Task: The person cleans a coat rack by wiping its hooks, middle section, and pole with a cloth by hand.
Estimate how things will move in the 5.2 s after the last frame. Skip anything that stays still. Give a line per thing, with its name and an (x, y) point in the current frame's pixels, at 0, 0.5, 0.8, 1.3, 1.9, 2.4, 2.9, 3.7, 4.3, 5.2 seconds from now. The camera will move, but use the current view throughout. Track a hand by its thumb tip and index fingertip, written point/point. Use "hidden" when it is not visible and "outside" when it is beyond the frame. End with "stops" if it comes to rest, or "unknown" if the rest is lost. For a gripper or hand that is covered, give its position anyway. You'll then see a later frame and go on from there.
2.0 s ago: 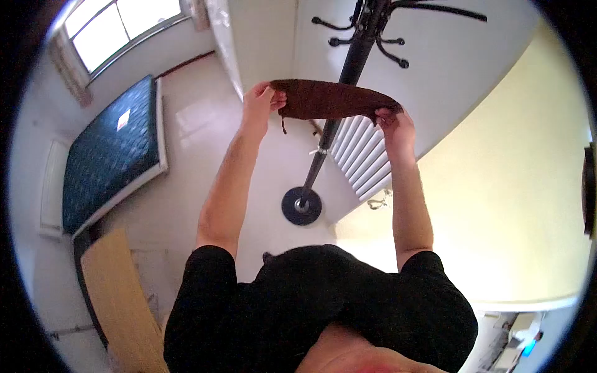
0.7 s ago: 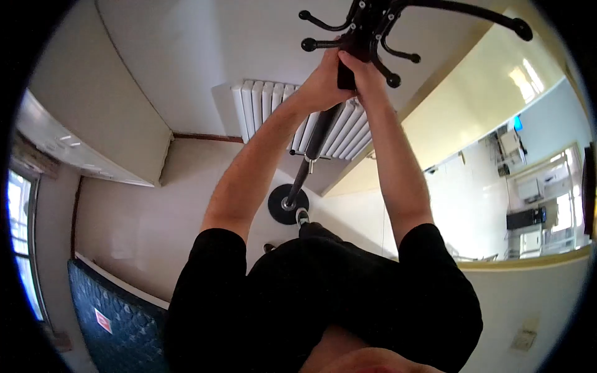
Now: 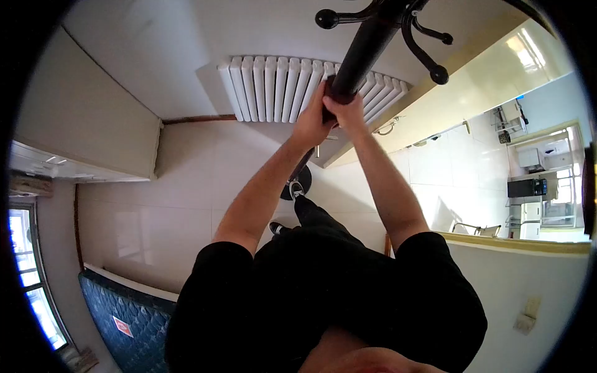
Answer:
dark brown cloth: (334, 101) (316, 129) (329, 104) (367, 60) (412, 54) (433, 91) (424, 81) (428, 78) (469, 111) (456, 48)
left hand: (336, 121)/(321, 83) (318, 142)/(311, 118) (339, 119)/(332, 87) (370, 79)/(357, 35) (375, 68)/(368, 66) (407, 93)/(410, 67) (398, 76)/(420, 62) (402, 84)/(422, 52) (446, 109)/(485, 89) (446, 96)/(460, 91)
right hand: (324, 98)/(330, 89) (311, 130)/(317, 124) (322, 103)/(332, 93) (384, 57)/(388, 46) (385, 63)/(407, 46) (420, 132)/(441, 114) (454, 131)/(437, 99) (413, 91)/(433, 57) (441, 103)/(462, 84) (442, 55)/(439, 24)

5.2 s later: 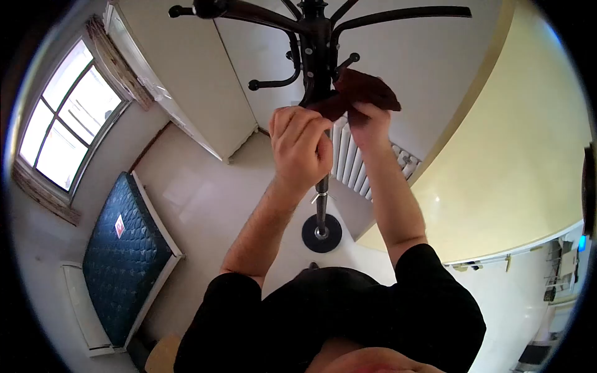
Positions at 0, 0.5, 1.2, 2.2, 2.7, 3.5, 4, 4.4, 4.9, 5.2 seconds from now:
dark brown cloth: (359, 93) (360, 101) (403, 71) (429, 35) (433, 42) (373, 125) (310, 31) (296, 18) outside (231, 11)
left hand: (319, 132)/(327, 126) (318, 133)/(317, 129) (324, 132)/(328, 129) (322, 134)/(322, 133) (321, 130)/(321, 128) (312, 129)/(318, 120) (290, 118)/(293, 111) stops
right hand: (356, 105)/(361, 76) (360, 112)/(365, 89) (425, 60)/(418, 51) (460, 9)/(444, 6) (469, 10)/(466, 21) (364, 115)/(374, 87) (301, 43)/(295, 10) (286, 30)/(278, 22) (250, 9)/outside (237, 15)/outside

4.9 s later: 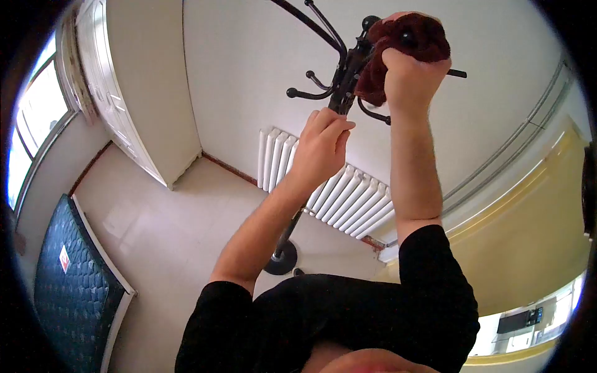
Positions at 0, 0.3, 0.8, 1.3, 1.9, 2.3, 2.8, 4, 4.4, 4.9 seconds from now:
dark brown cloth: (407, 47) (405, 49) (368, 63) (390, 58) (434, 102) (317, 148) (321, 106) (270, 84) (304, 55) (330, 86)
left hand: (344, 131)/(350, 125) (344, 132)/(351, 126) (333, 138)/(339, 136) (328, 143)/(341, 130) (270, 120)/(279, 113) (277, 102)/(287, 89) (312, 110)/(323, 101) (267, 91)/(273, 71) (305, 52)/(301, 30) (313, 87)/(317, 80)
right hand: (392, 47)/(391, 28) (400, 52)/(400, 19) (369, 69)/(367, 51) (396, 65)/(408, 40) (437, 82)/(489, 107) (299, 162)/(343, 121) (321, 119)/(321, 105) (260, 94)/(271, 86) (313, 61)/(322, 61) (328, 96)/(338, 97)

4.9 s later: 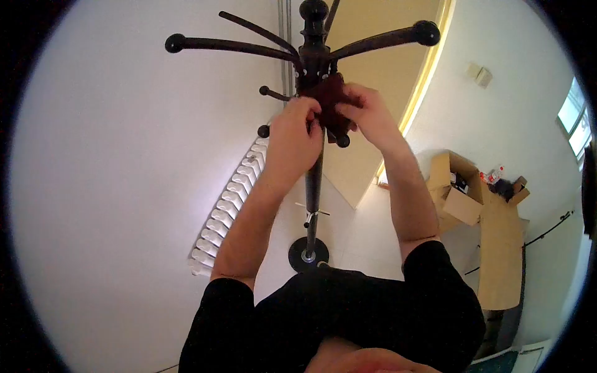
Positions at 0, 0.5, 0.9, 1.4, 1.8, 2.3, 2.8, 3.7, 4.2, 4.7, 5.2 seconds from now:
dark brown cloth: (326, 101) (345, 61) (376, 50) (431, 45) (392, 56) (414, 69) (462, 177) (256, 109) (273, 145) (276, 144) (269, 141)
left hand: (312, 122)/(316, 110) (330, 48)/(326, 36) (349, 53)/(353, 11) (382, 59)/(410, 25) (255, 138)/(252, 116) (269, 134)/(269, 125) (271, 160)/(264, 139) (232, 78)/(238, 70) (281, 147)/(280, 108) (290, 131)/(294, 104) (274, 136)/(276, 113)
right hand: (338, 108)/(333, 101) (338, 86)/(340, 48) (342, 54)/(370, 21) (403, 31)/(450, 21) (428, 22)/(402, 23) outside (546, 157)/(527, 120) (293, 117)/(283, 99) (286, 142)/(279, 114) (268, 161)/(282, 119) (274, 150)/(271, 126)

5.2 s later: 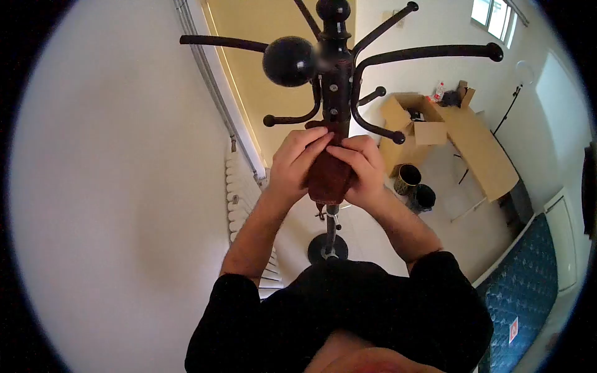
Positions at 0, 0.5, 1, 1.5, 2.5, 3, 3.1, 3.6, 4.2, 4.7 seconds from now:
dark brown cloth: (329, 168) (333, 187) (330, 155) (348, 143) (326, 81) (284, 95) (297, 70) (338, 81) (209, 178) (245, 149)
left hand: (327, 160)/(330, 134) (320, 187)/(323, 168) (325, 157)/(325, 129) (323, 124)/(307, 103) (335, 88)/(322, 59) (297, 100)/(206, 39) (297, 92)/(229, 31) (331, 95)/(319, 64) (213, 137)/(157, 117) (228, 128)/(234, 109)
right hand: (329, 174)/(331, 150) (323, 207)/(332, 175) (336, 148)/(345, 119) (375, 136)/(388, 108) (358, 89)/(346, 50) (339, 104)/(322, 10) (351, 83)/outside (353, 91)/(350, 67) (241, 194)/(192, 162) (298, 175)/(294, 170)

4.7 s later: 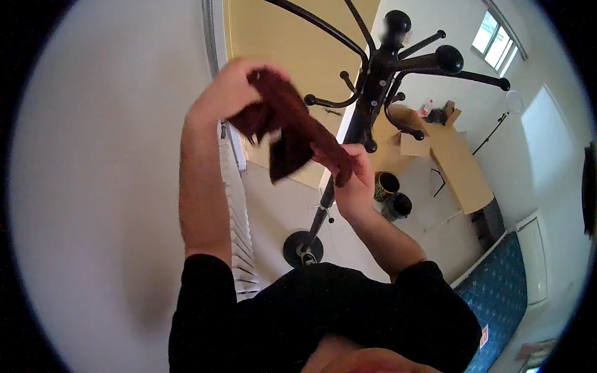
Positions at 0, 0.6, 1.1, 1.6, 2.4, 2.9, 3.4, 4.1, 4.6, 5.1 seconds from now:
dark brown cloth: (287, 123) (343, 124) (321, 120) (322, 102) (310, 42) (243, 35) (331, 71) (334, 87) (333, 92) (325, 92)
left hand: (272, 99)/(283, 81) (342, 114)/(335, 107) (331, 102)/(328, 111) (299, 82)/(294, 74) (324, 25)/(328, 30) (273, 13)/(272, 26) (348, 99)/(353, 89) (356, 90)/(364, 83) (343, 70)/(349, 72) (322, 51)/(328, 55)
right hand: (337, 157)/(334, 151) (334, 153)/(339, 129) (341, 140)/(343, 122) (350, 148)/(356, 117) (342, 158)/(348, 122) (343, 159)/(340, 131) (360, 162)/(353, 159) (361, 146)/(368, 120) (359, 151)/(368, 125) (366, 159)/(372, 129)

